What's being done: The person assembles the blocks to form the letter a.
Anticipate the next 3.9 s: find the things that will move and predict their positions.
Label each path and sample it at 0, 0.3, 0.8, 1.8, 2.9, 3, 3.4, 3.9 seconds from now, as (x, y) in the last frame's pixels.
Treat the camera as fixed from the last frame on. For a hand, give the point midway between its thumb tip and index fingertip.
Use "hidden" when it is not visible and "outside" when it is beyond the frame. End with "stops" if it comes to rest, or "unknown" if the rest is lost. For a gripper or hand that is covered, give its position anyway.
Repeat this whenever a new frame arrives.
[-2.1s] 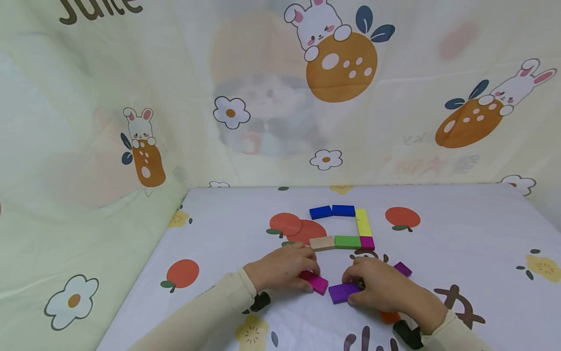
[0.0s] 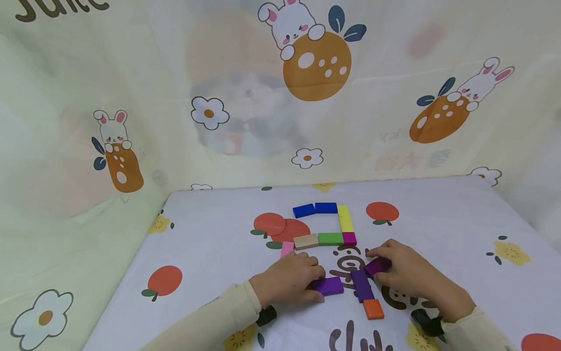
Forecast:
plum rectangular block: (377, 267) (375, 262) (361, 259) (359, 258) (355, 255) stops
right hand: (377, 265) (374, 257) (364, 255) (366, 257) (361, 256) (361, 255) (360, 254) (361, 261)

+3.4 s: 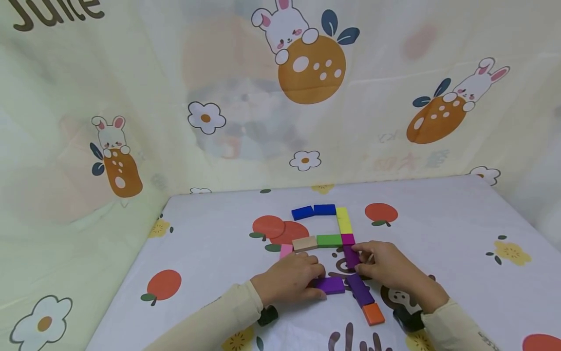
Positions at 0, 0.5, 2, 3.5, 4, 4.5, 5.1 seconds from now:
dark purple rectangular block: (360, 290) (360, 290) (380, 278) hidden (373, 275) (382, 278) (379, 277)
small orange block: (373, 314) (373, 314) (373, 314) (357, 278) stops
right hand: (359, 256) (359, 263) (379, 276) (360, 278) (366, 275) (382, 278) (378, 277)

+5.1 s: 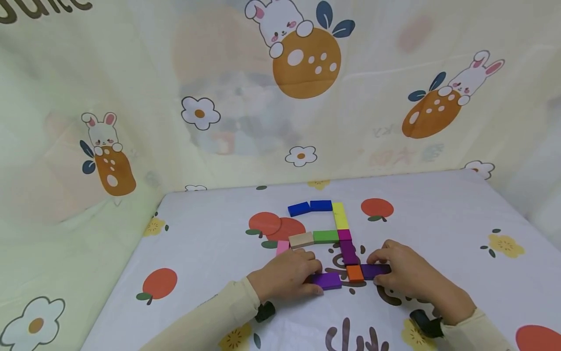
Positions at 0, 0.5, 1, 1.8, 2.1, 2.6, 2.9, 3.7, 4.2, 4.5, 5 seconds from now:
left hand: (329, 280) (332, 279) (323, 248) (322, 238) (323, 236) (309, 208) (307, 209) (318, 206) stops
right hand: (375, 271) (368, 272) (366, 272) (357, 241) (352, 230) (350, 216) (345, 207) stops

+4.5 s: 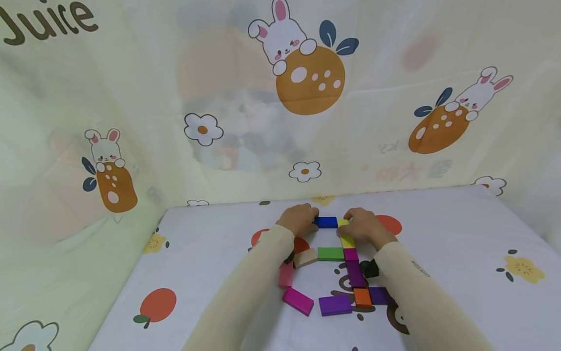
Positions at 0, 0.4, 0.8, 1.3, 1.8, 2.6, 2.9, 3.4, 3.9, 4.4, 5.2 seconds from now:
left hand: (324, 223) (325, 223) (325, 223) (325, 223) (325, 223) (336, 232) (339, 255) (336, 255) (336, 254) (333, 252) (331, 252)
right hand: (349, 225) (349, 225) (349, 225) (350, 225) (350, 225) (351, 225) (352, 227) (353, 231) (353, 231) (354, 231) (356, 238)

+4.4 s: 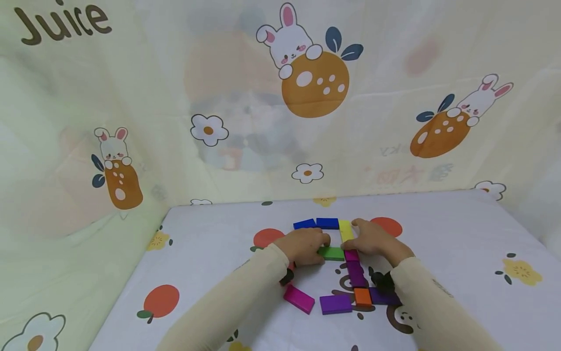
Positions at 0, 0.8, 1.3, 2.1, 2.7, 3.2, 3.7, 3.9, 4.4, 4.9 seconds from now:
left hand: (333, 253) (332, 252) (332, 252) (332, 252) (332, 253) (330, 254) (323, 254) (322, 255) (320, 254) (315, 255)
right hand: (355, 233) (357, 239) (357, 243) (357, 242) (359, 245) (361, 255) stops

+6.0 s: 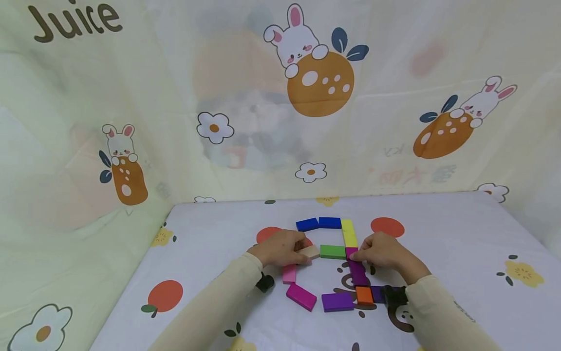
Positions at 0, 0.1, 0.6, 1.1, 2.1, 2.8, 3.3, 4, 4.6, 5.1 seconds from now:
left hand: (317, 254) (319, 252) (331, 251) (331, 250) (310, 256) (309, 254) (305, 260) (305, 260) (307, 286) (308, 292)
right hand: (363, 257) (363, 257) (363, 255) (362, 250) (363, 252) (363, 255) (363, 255) (364, 256) (364, 256) (349, 297)

